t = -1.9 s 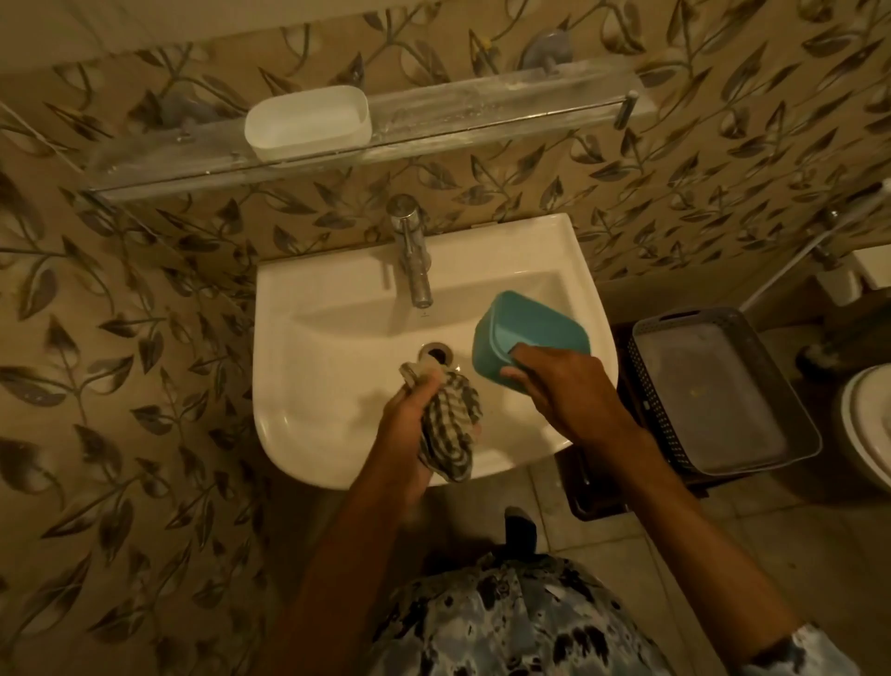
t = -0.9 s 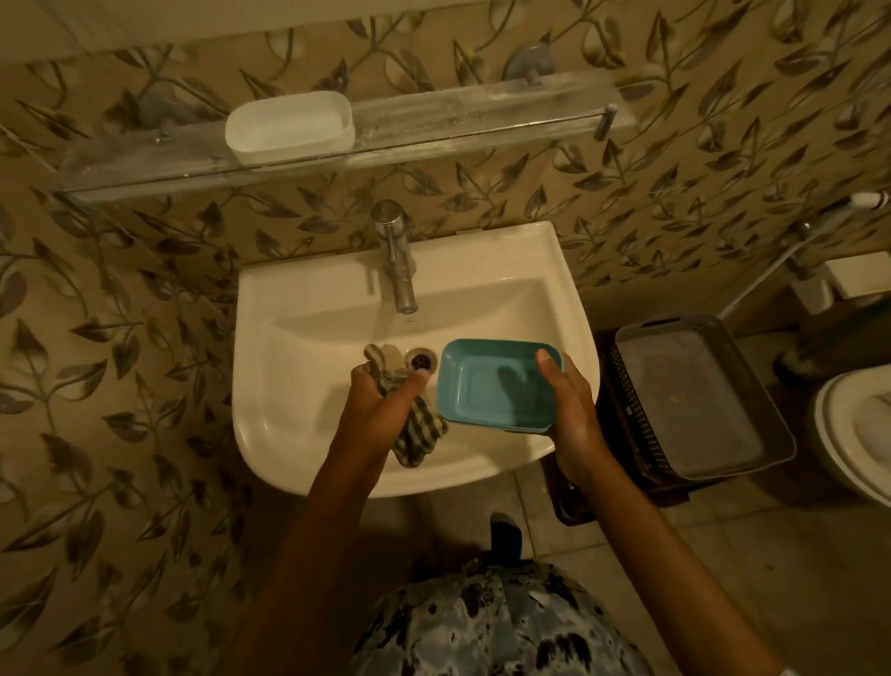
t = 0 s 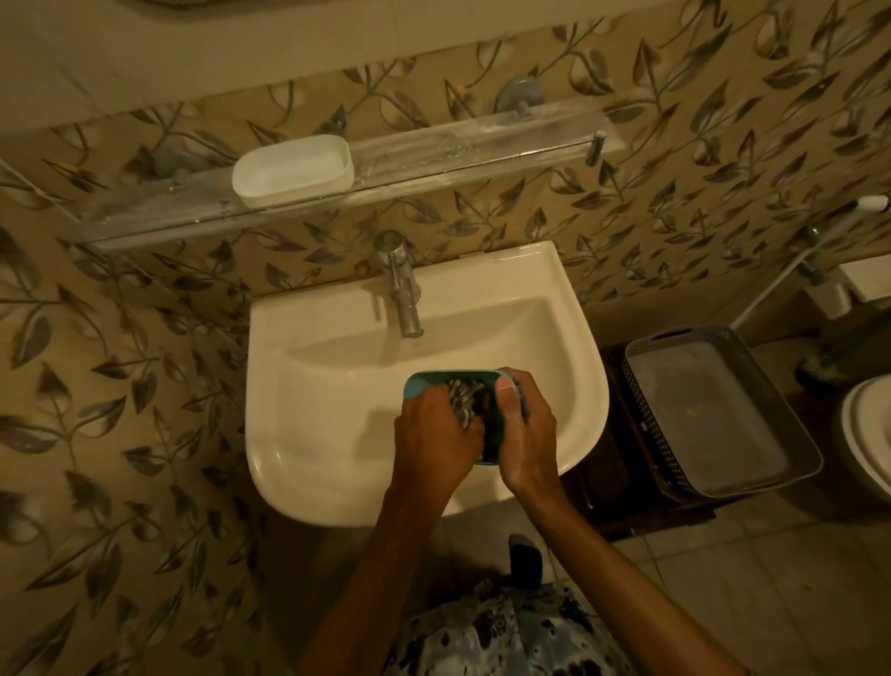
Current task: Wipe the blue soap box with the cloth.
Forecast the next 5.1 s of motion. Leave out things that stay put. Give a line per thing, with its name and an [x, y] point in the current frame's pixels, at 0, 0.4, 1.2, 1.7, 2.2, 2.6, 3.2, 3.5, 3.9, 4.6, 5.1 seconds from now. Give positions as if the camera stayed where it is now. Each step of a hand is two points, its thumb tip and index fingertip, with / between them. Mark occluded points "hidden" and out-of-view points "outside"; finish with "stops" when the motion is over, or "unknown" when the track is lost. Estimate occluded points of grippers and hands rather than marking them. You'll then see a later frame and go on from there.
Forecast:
blue plastic soap box: [462, 411] [460, 410] [483, 424] [484, 412] [487, 422] [512, 431] [501, 418] [510, 399] [501, 352] [450, 343] [451, 347]
checkered cloth: [464, 403] [487, 425] [487, 445] [505, 419] [516, 429] [490, 413] [529, 419] [504, 398] [462, 353] [488, 378] [487, 387]
left hand: [477, 407]/[460, 389] [496, 423]/[514, 414] [497, 442]/[497, 437] [504, 393]/[513, 393] [533, 423]/[547, 415] [506, 443]/[503, 403] [550, 413]/[561, 418] [500, 411]/[497, 385] [449, 352]/[452, 320] [491, 377]/[504, 358] [480, 399]/[490, 364]
right hand: [506, 375]/[488, 371] [513, 375]/[491, 393] [513, 390]/[497, 383] [535, 382]/[512, 373] [536, 393]/[513, 387] [540, 402]/[521, 391] [552, 393]/[529, 380] [551, 371]/[527, 358] [546, 321]/[521, 312] [486, 313]/[470, 297] [487, 313]/[469, 296]

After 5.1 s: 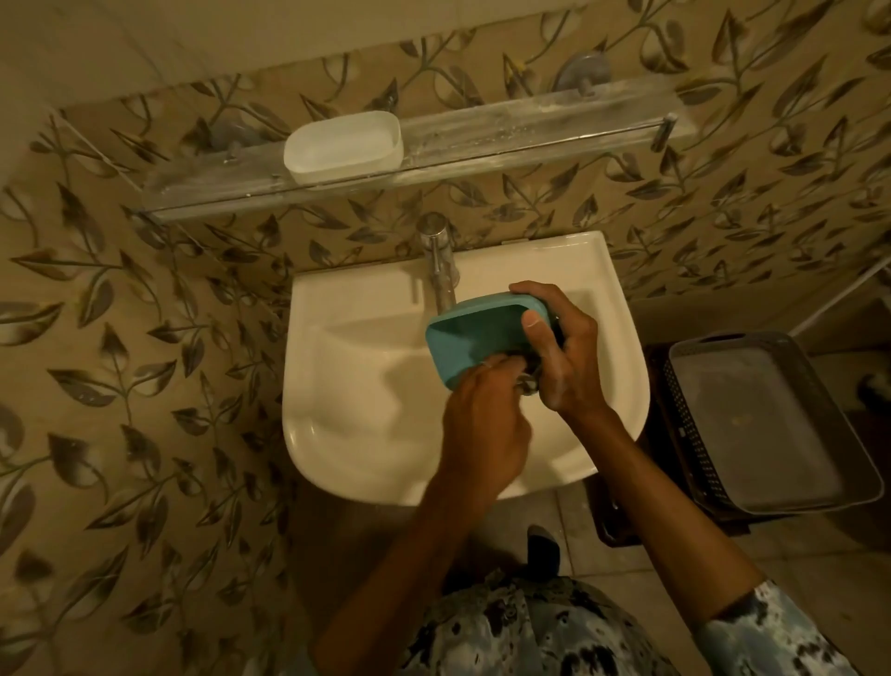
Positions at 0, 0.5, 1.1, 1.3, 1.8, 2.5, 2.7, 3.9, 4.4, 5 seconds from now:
blue plastic soap box: [490, 337] [501, 342] [488, 305] [504, 317] [490, 316] [496, 313] [509, 314] [492, 320] [501, 320] [515, 319]
checkered cloth: [523, 381] [505, 377] [490, 362] [490, 380] [503, 392] [504, 393] [511, 402] [492, 385] [511, 418] [501, 378]
left hand: [515, 392]/[529, 357] [486, 395]/[503, 351] [471, 383]/[502, 351] [456, 394]/[495, 375] [499, 378]/[512, 340] [506, 365]/[521, 338] [525, 365]/[540, 334] [490, 392]/[515, 348] [519, 385]/[535, 330] [493, 377]/[521, 340]
right hand: [531, 305]/[512, 286] [543, 305]/[523, 286] [551, 298]/[513, 285] [557, 284]/[482, 313] [517, 286]/[476, 293] [520, 285]/[487, 289] [533, 287]/[499, 287] [510, 293]/[487, 288] [524, 298]/[504, 287] [584, 298]/[494, 296]

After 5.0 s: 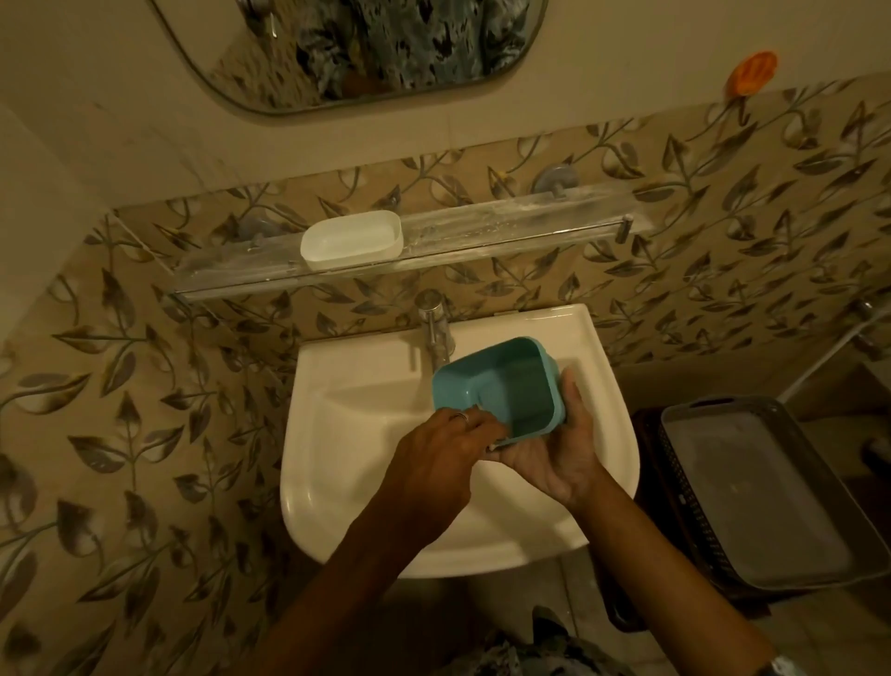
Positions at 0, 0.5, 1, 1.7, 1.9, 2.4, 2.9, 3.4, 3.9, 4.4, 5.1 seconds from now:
blue plastic soap box: [501, 389] [487, 400] [490, 401] [488, 418] [490, 412] [508, 396] [501, 405] [492, 416] [495, 402] [484, 418] [490, 429]
checkered cloth: [490, 443] [509, 477] [482, 433] [480, 435] [494, 462] [486, 479] [503, 484] [494, 489] [482, 492] [475, 509] [472, 480]
left hand: [483, 443]/[508, 408] [508, 414]/[516, 401] [473, 462]/[491, 414] [461, 482]/[492, 429] [498, 481]/[515, 414] [505, 434]/[500, 399] [518, 476]/[529, 440] [496, 493]/[507, 436] [499, 485]/[517, 430] [490, 497]/[515, 449] [491, 469]/[480, 412]
right hand: [561, 371]/[483, 367] [513, 382]/[482, 349] [522, 381]/[487, 353] [515, 400]/[487, 366] [512, 394]/[489, 361] [513, 400]/[517, 359] [537, 385]/[490, 384] [528, 394]/[489, 390] [521, 383]/[492, 378] [504, 396]/[482, 395] [510, 415]/[478, 406]

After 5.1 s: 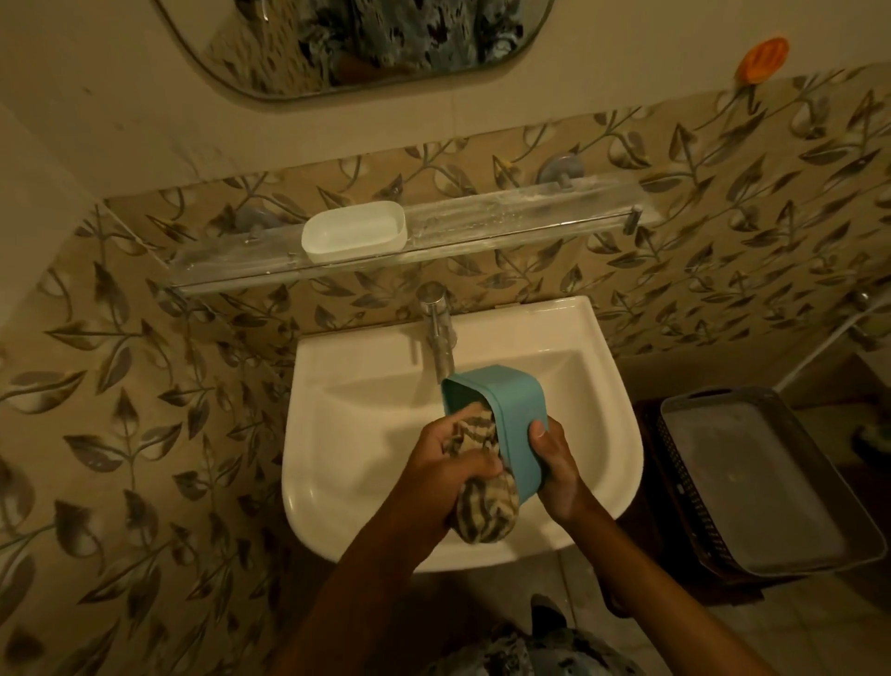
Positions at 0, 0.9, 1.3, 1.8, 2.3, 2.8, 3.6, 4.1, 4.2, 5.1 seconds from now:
blue plastic soap box: [500, 425] [501, 426] [504, 446] [506, 454] [509, 421] [512, 422] [511, 453] [504, 414] [503, 416] [553, 391]
checkered cloth: [483, 477] [502, 513] [469, 422] [517, 515] [521, 465] [511, 468] [511, 502] [493, 384] [488, 392] [375, 372]
left hand: [503, 465]/[489, 408] [501, 512]/[521, 453] [475, 426]/[471, 392] [511, 510]/[539, 495] [518, 474]/[532, 447] [524, 431]/[522, 423] [522, 501]/[534, 491] [522, 412]/[518, 385] [521, 418]/[514, 400] [381, 374]/[382, 363]
right hand: [522, 411]/[486, 401] [537, 405]/[493, 403] [532, 413]/[483, 415] [536, 424]/[489, 442] [541, 399]/[496, 405] [546, 400]/[502, 406] [547, 427]/[500, 429] [538, 396]/[496, 394] [538, 398]/[494, 397] [590, 378]/[549, 373]

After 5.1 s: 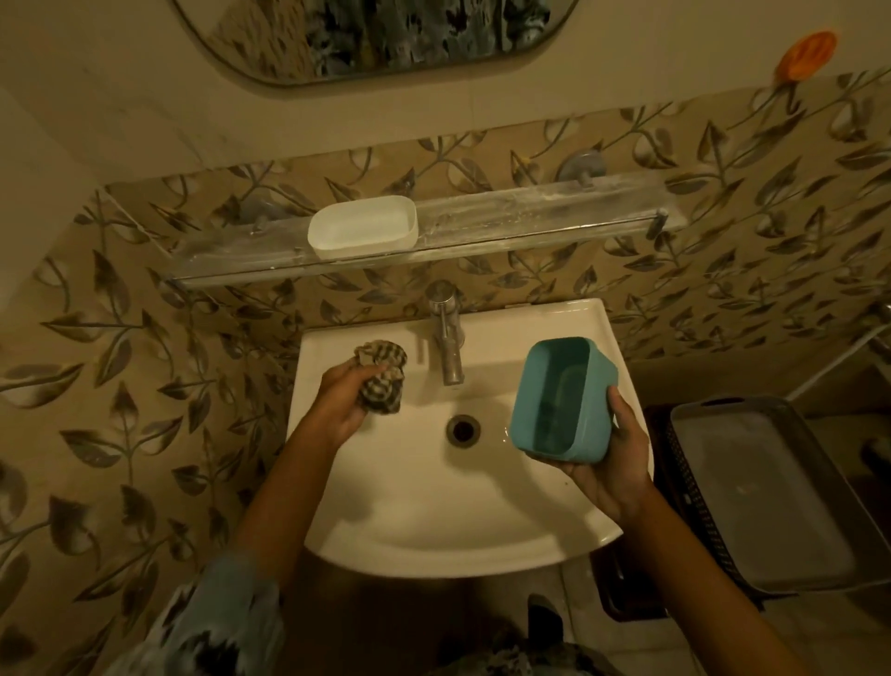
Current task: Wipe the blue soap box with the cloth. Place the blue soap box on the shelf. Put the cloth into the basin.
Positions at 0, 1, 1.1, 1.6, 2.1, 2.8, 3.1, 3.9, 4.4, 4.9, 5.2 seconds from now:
blue plastic soap box: [564, 400] [540, 412] [536, 392] [485, 292] [495, 170] [483, 175] [474, 190] [469, 195] stops
checkered cloth: [380, 375] [402, 336] [402, 336] [402, 336] [402, 336] [402, 336] [402, 336] [402, 336] [397, 344] [400, 343] [386, 346]
left hand: [386, 374]/[387, 363] [433, 391]/[446, 371] [453, 404]/[461, 385] [454, 345]/[403, 272] [450, 205]/[422, 150] [440, 201]/[429, 151] [431, 218]/[419, 166] [407, 227]/[397, 189] [382, 374]/[359, 349] [375, 355]/[370, 360] [372, 334]/[375, 332]
right hand: [604, 389]/[560, 380] [588, 402]/[540, 388] [582, 391]/[541, 371] [500, 348]/[542, 274] [518, 202]/[544, 141] [510, 203]/[526, 153] [504, 219]/[519, 172] [500, 231]/[527, 172] [510, 319]/[522, 277] [492, 384]/[499, 348] [457, 385]/[462, 362]

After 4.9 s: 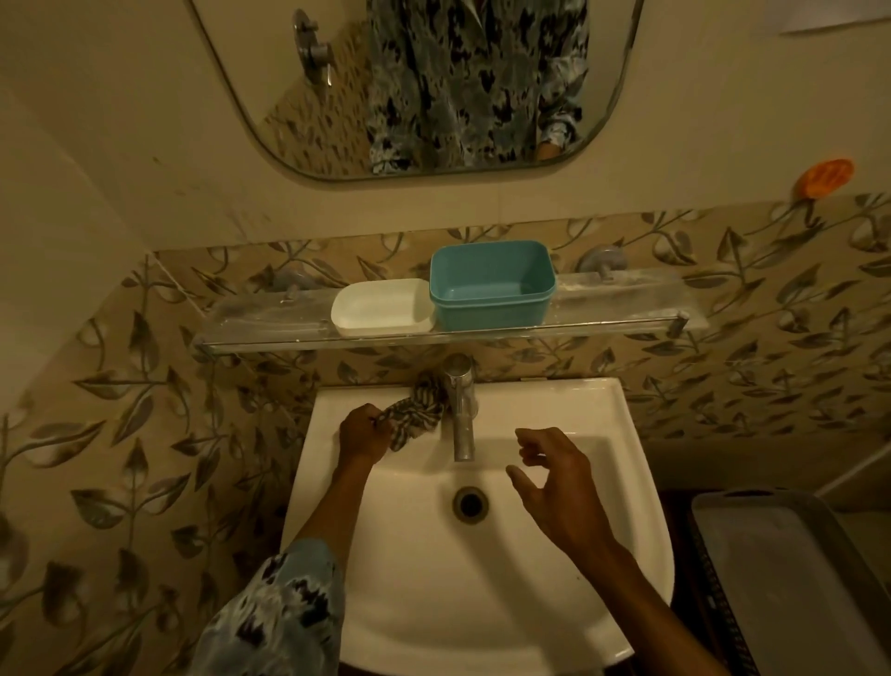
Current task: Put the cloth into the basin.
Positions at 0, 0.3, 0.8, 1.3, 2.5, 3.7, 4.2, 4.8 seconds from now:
checkered cloth: [414, 411] [400, 419] [419, 483] [416, 487] [519, 497] [867, 596] outside [788, 562]
left hand: [387, 422]/[381, 426] [387, 405]/[389, 404] [390, 369]/[399, 349] [335, 379]/[400, 368] [459, 424]/[471, 425] [837, 610]/[836, 612] [871, 563]/[845, 569] [784, 617]/[781, 611]
right hand: [505, 471]/[514, 433] [469, 471]/[475, 446] [430, 479]/[416, 426] [468, 472]/[449, 439] [512, 347]/[525, 376] outside outside [880, 633]/[882, 627]

